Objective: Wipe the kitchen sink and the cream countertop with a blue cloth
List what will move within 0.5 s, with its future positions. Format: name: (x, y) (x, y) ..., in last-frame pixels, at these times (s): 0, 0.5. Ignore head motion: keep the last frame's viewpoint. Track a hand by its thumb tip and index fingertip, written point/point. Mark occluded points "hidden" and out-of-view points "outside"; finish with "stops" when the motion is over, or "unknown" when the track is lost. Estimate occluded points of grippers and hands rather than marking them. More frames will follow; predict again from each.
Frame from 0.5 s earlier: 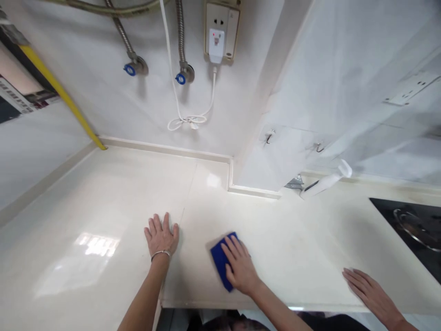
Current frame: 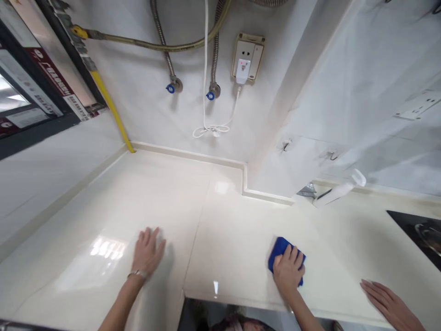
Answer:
blue cloth: (286, 260) (210, 232)
right hand: (276, 256)/(285, 240) (203, 235)/(208, 218)

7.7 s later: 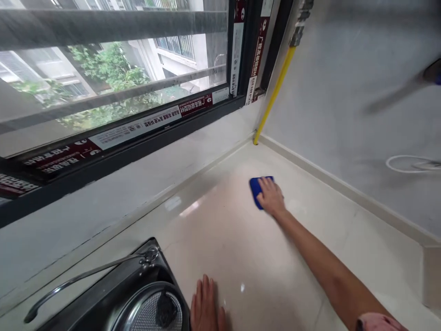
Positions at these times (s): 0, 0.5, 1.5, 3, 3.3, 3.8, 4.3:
blue cloth: (263, 191) (333, 210) (223, 299) (242, 323) outside (270, 227) outside
left hand: (215, 306)/(212, 283) (220, 306)/(216, 281) outside/(203, 328) (185, 264)/(172, 257) stops
right hand: (261, 193)/(259, 179) (323, 203)/(334, 197) outside/(197, 310) outside/(222, 310) outside/(325, 304) (266, 231)/(267, 212) outside/(261, 323)

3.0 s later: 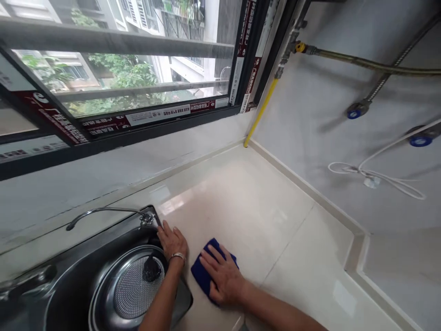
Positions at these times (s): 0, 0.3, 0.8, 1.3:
blue cloth: (213, 269) (282, 283) (245, 209) (235, 289)
right hand: (213, 287)/(199, 259) (284, 285)/(276, 262) (242, 212)/(245, 199) (240, 298)/(227, 269)

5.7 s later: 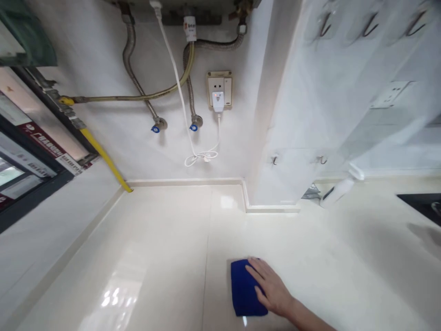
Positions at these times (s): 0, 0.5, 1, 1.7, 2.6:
blue cloth: (248, 287) (261, 276) stops
right hand: (259, 288)/(246, 268) (281, 275)/(271, 255) (278, 279)/(276, 258) (275, 288)/(275, 265) (284, 284)/(278, 262)

